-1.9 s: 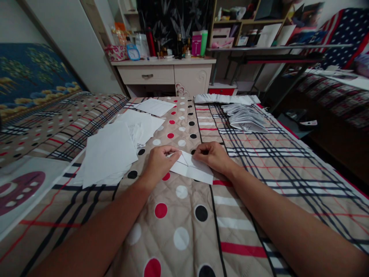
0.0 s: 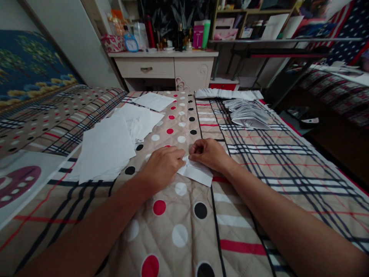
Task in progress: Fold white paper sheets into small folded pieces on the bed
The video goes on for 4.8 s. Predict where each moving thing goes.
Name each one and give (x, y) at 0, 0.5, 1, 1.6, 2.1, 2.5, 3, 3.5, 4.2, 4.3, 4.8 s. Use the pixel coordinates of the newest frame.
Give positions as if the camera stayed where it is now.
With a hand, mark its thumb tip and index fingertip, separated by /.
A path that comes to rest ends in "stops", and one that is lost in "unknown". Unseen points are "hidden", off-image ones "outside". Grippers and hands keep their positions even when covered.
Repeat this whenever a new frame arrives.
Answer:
white paper sheet with folds: (194, 170) (194, 171) (194, 173) (191, 172) (192, 165) (192, 161) (187, 147) (187, 148) (186, 153) stops
left hand: (177, 163)/(181, 167) (178, 163)/(181, 167) (178, 168)/(182, 169) (185, 163)/(183, 158) (185, 155)/(186, 151) (182, 154)/(187, 147) (172, 141)/(176, 137) (179, 142)/(179, 134) (177, 144)/(179, 145) (179, 147)/(180, 146) (176, 142)/(179, 148)
right hand: (191, 157)/(192, 156) (187, 154)/(191, 156) (187, 158)/(191, 156) (186, 157)/(190, 156) (188, 148)/(191, 153) (190, 145)/(193, 148) (199, 136)/(195, 134) (194, 142)/(192, 136) (195, 140)/(194, 145) (196, 139)/(198, 147) (196, 138)/(198, 148)

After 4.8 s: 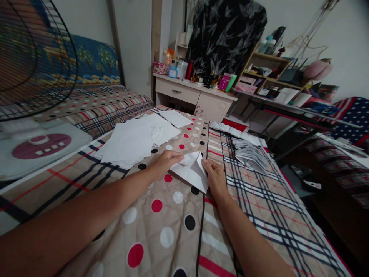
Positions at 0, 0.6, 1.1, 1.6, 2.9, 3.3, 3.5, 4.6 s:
white paper sheet with folds: (191, 169) (192, 165) (193, 168) (190, 166) (189, 171) (186, 172) stops
left hand: (186, 157)/(186, 163) (185, 157)/(185, 163) (188, 161)/(188, 156) (185, 155)/(184, 157) (190, 169)/(193, 161) (188, 168)/(192, 161) (188, 171)/(192, 161) (188, 168)/(190, 155)
right hand: (203, 159)/(202, 168) (203, 161)/(200, 163) (200, 163)/(198, 167) (199, 163)/(198, 168) (199, 167)/(194, 162) (193, 167)/(191, 163) (192, 170)/(191, 164) (190, 173)/(194, 168)

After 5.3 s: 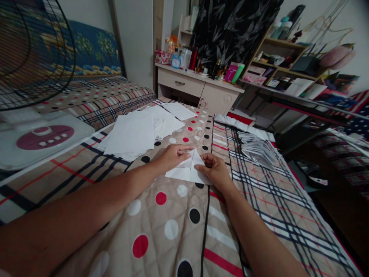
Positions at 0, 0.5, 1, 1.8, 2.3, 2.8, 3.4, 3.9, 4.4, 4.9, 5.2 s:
white paper sheet with folds: (190, 168) (190, 169) (189, 169) (189, 169) (190, 165) (194, 163) (193, 160) (195, 163) stops
left hand: (191, 156)/(194, 148) (191, 156)/(194, 149) (191, 156)/(194, 149) (192, 156)/(194, 149) (191, 153)/(193, 147) (198, 165)/(196, 143) (189, 149)/(187, 153) (190, 155)/(188, 155) (187, 142)/(185, 155) (193, 154)/(189, 153) (192, 156)/(188, 153)
right hand: (195, 167)/(198, 162) (195, 167)/(198, 162) (195, 167)/(198, 162) (194, 167)/(196, 160) (191, 172)/(196, 151) (202, 157)/(200, 160) (204, 155)/(200, 160) (205, 160)/(205, 158) (212, 151)/(206, 155) (210, 153)/(208, 157) (204, 158)/(206, 156)

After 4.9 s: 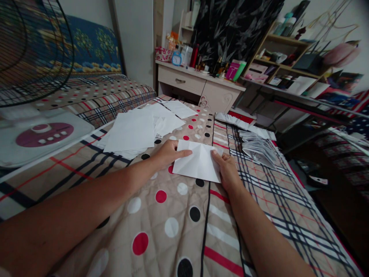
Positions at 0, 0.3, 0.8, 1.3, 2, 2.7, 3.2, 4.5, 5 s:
white paper sheet with folds: (197, 161) (197, 160) (196, 162) (196, 168) (199, 178) (202, 183) (203, 183) (203, 181) (198, 181)
left hand: (193, 152)/(189, 151) (192, 154)/(189, 151) (191, 155)/(187, 153) (193, 158)/(190, 156) (191, 163)/(193, 162) (192, 171)/(195, 174) (192, 178)/(193, 180) (197, 178)/(205, 172) (197, 177)/(206, 174)
right hand: (210, 151)/(209, 155) (205, 156)/(207, 154) (205, 156)/(207, 155) (210, 162)/(210, 164) (205, 164)/(204, 165) (205, 166)/(203, 165) (205, 165)/(203, 165) (211, 174)/(213, 171) (211, 182)/(203, 178)

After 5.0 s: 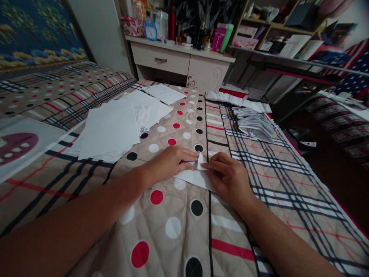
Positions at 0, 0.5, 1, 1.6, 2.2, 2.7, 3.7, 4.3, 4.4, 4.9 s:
white paper sheet with folds: (196, 171) (196, 171) (196, 172) (196, 172) (195, 173) (195, 174) (198, 172) (194, 168) (194, 167) (196, 182)
left hand: (195, 167)/(204, 162) (194, 165)/(199, 164) (192, 165)/(201, 167) (192, 166)/(199, 168) (193, 166)/(201, 168) (195, 167)/(200, 168) (195, 169)/(196, 152) (197, 162)/(194, 159) (197, 163)/(194, 156) (201, 178)/(202, 155)
right hand: (210, 169)/(201, 167) (211, 174)/(199, 170) (210, 174)/(200, 172) (211, 175)/(198, 173) (203, 172)/(196, 171) (202, 172)/(196, 174) (204, 169)/(211, 171) (206, 163)/(218, 174) (206, 163)/(219, 174) (198, 161)/(204, 168)

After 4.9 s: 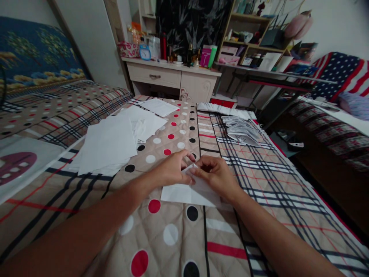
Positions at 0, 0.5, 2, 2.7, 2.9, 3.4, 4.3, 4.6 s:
white paper sheet with folds: (190, 189) (194, 192) (191, 172) stops
left hand: (195, 184)/(195, 162) (198, 188)/(196, 163) (179, 171)/(174, 168) (189, 193)/(194, 178) (187, 194)/(191, 179) (185, 189)/(193, 177) (183, 172)/(188, 170) (184, 169)/(183, 167)
right hand: (190, 168)/(197, 174) (195, 160)/(205, 175) (196, 171)/(202, 159) (196, 181)/(197, 172) (195, 193)/(197, 172) (200, 191)/(197, 174) (204, 176)/(203, 177) (203, 173)/(204, 173)

